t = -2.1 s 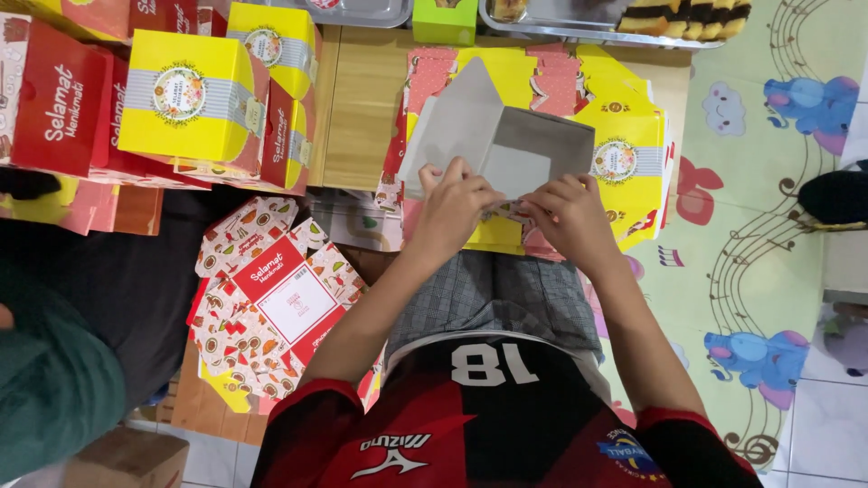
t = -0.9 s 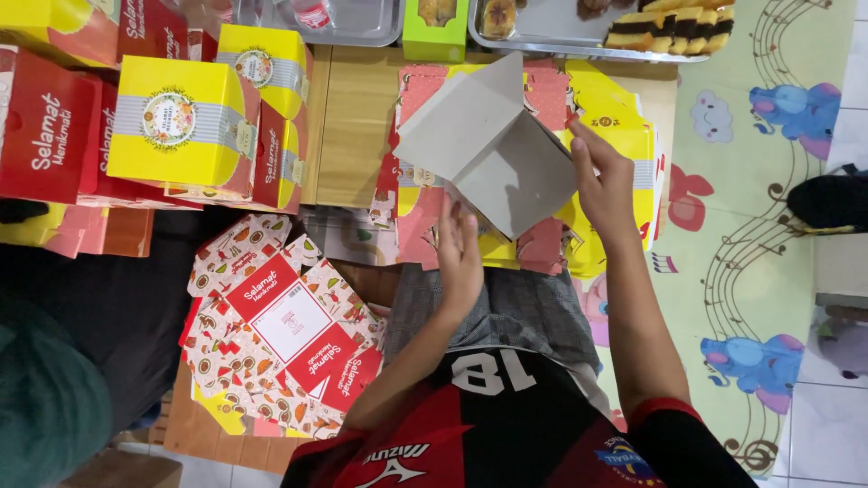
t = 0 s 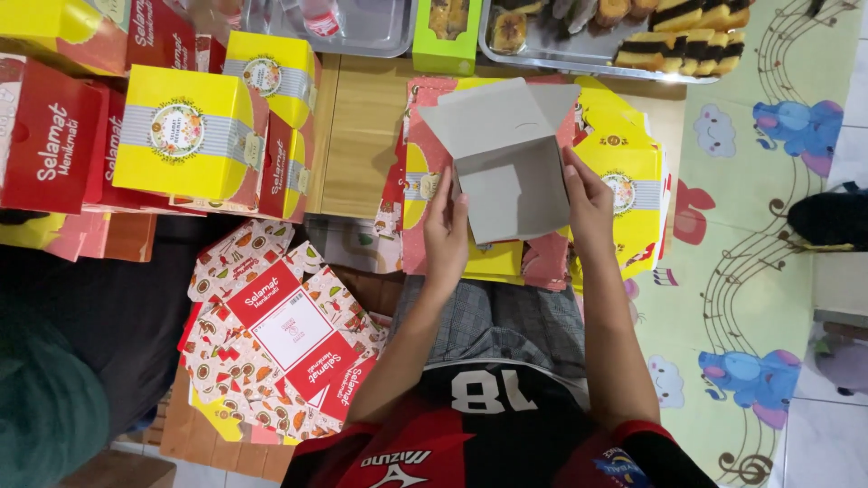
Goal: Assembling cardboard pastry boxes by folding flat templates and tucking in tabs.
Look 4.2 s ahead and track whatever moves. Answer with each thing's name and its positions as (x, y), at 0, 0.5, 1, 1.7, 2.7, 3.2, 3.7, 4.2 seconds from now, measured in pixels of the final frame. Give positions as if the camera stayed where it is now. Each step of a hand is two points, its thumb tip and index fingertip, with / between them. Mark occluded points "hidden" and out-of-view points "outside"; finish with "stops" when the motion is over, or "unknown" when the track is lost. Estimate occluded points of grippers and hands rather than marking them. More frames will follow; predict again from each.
red and white food-patterned pastry box: (505, 165) (504, 171) (501, 174) (505, 167) (496, 205) stops
left hand: (468, 192)/(452, 164) (458, 187)/(448, 163) (450, 185)/(441, 163) (437, 143)/(424, 105) (457, 229)/(438, 193) (467, 229)/(442, 189) (454, 247)/(459, 197) (470, 247)/(464, 199)
right hand: (571, 168)/(570, 152) (564, 188)/(562, 166) (551, 197)/(558, 171) (579, 161)/(591, 135) (526, 237)/(547, 206) (527, 234)/(548, 205) (528, 256)/(561, 200) (524, 259)/(542, 213)

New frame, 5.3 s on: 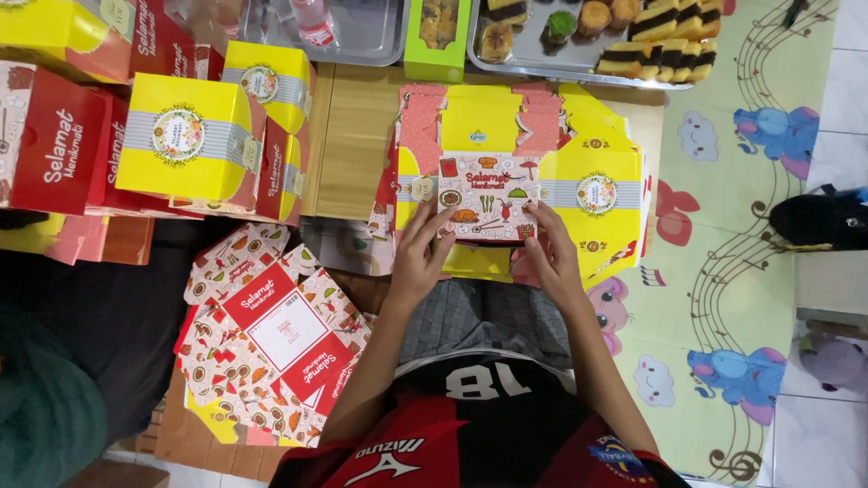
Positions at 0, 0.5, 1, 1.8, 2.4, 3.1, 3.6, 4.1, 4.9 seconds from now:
red and white food-patterned pastry box: (488, 198) (487, 195) (485, 193) (488, 182) (484, 187) (327, 190) (302, 65) (213, 53) (219, 51)
yellow and pink pastry box template: (553, 190) (553, 190) (553, 190) (553, 190) (553, 190) (553, 190) (553, 190) (553, 190) (487, 173)
left hand: (456, 235)/(458, 206) (461, 237)/(454, 201) (459, 234)/(464, 211) (457, 208)/(449, 173) (453, 212)/(439, 177) (326, 243)/(273, 212) (346, 180)/(344, 163) (409, 203)/(384, 180) (413, 197)/(381, 179)
right hand: (527, 235)/(529, 204) (522, 237)/(516, 216) (512, 236)/(515, 215) (521, 159)/(529, 135) (535, 196)/(541, 174) (459, 213)/(452, 172) (363, 74)/(370, 51) (264, 69)/(271, 62) (563, 194)/(574, 169)

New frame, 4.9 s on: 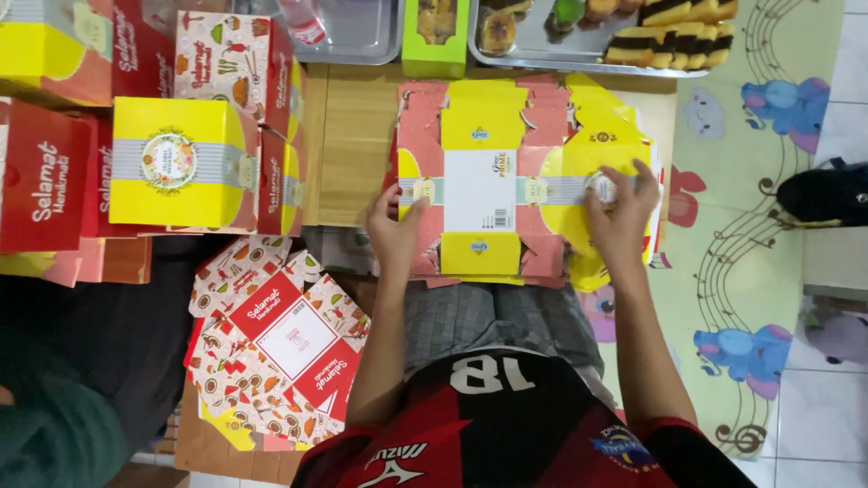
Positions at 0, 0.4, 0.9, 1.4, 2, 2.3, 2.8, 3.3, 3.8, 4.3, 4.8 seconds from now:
yellow and pink pastry box template: (526, 188) (543, 191) (542, 192) (543, 189) (511, 180) (510, 190) (501, 154) (493, 151) (508, 156) (499, 145) (493, 145)
left hand: (432, 202)/(398, 185) (425, 199)/(399, 183) (418, 204)/(401, 182) (487, 249)/(490, 233) (468, 229)/(482, 198) (363, 192)/(380, 145) (395, 114)/(401, 126) (414, 209)/(402, 193) (456, 215)/(458, 192) (461, 241)/(458, 215) (449, 248)/(422, 215)
right hand: (589, 194)/(601, 168) (609, 203)/(651, 191) (646, 194)/(670, 184) (642, 194)/(682, 184) (687, 254)/(641, 225) (620, 209)/(607, 195) (572, 214)/(572, 208) (541, 232)/(559, 202) (459, 274)/(482, 209) (489, 217)/(494, 182) (489, 215)/(482, 189)

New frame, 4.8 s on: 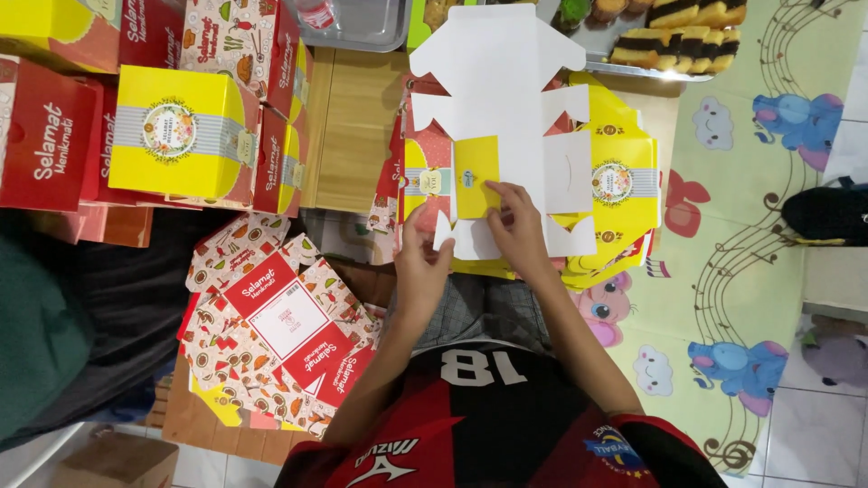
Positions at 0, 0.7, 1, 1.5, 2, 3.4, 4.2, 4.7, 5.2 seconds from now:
left hand: (449, 240)/(424, 205) (472, 243)/(463, 216) (477, 235)/(477, 216) (475, 223)/(469, 208) (477, 212)/(462, 203) (475, 214)/(461, 202) (470, 224)/(466, 206) (471, 233)/(469, 211) (477, 221)/(464, 202)
right hand: (492, 209)/(486, 182) (487, 202)/(486, 185) (483, 202)/(499, 174) (474, 212)/(476, 197) (473, 215)/(474, 201) (474, 216)/(472, 199) (476, 205)/(473, 195) (481, 204)/(474, 200) (474, 207)/(470, 201)

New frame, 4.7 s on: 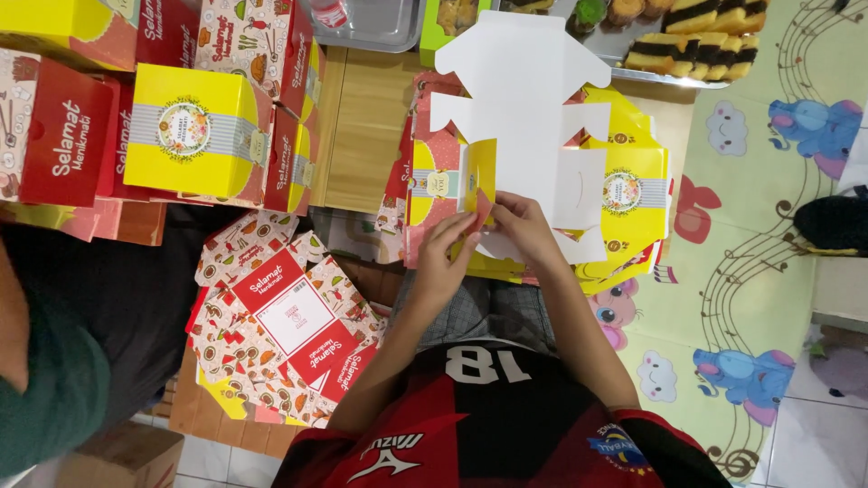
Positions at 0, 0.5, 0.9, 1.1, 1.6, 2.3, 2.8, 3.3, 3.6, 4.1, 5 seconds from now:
yellow and pink pastry box template: (519, 136) (519, 134) (522, 136) (521, 135) (518, 134) (520, 142) (494, 134) (510, 134) stops
left hand: (478, 232)/(477, 211) (484, 221)/(472, 201) (482, 212)/(469, 196) (482, 208)/(467, 192) (457, 203)/(452, 186) (519, 266)/(524, 261) (457, 242)/(471, 248) (451, 222)/(448, 225) (454, 218)/(449, 214) (453, 219)/(450, 218) (466, 218)/(467, 211)
right hand: (488, 204)/(482, 199) (481, 206)/(477, 201) (482, 213)/(479, 205) (484, 213)/(478, 205) (635, 211)/(623, 187) (576, 217)/(560, 201) (508, 181)/(511, 178) (488, 182)/(483, 183) (494, 192)/(484, 189) (494, 190)/(485, 191) (506, 201)/(486, 195)

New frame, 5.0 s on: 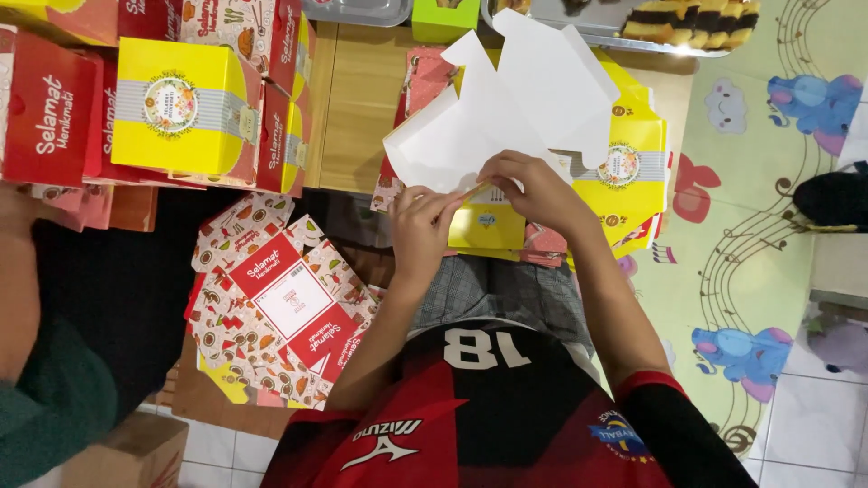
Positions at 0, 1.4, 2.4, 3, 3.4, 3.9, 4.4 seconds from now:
yellow and pink pastry box template: (499, 119) (509, 123) (501, 122) (498, 126) (506, 125) (506, 165) (515, 206)
left hand: (461, 202)/(462, 195) (468, 194)/(470, 188) (466, 196)/(473, 191) (466, 200)/(470, 198) (470, 219)/(480, 215) (467, 215)/(468, 204) (454, 189)/(440, 183)
right hand: (501, 183)/(480, 178) (509, 174)/(507, 170) (490, 180)/(490, 177) (475, 186)/(478, 182) (493, 174)/(488, 159) (508, 103)/(518, 99) (505, 140)/(510, 139)

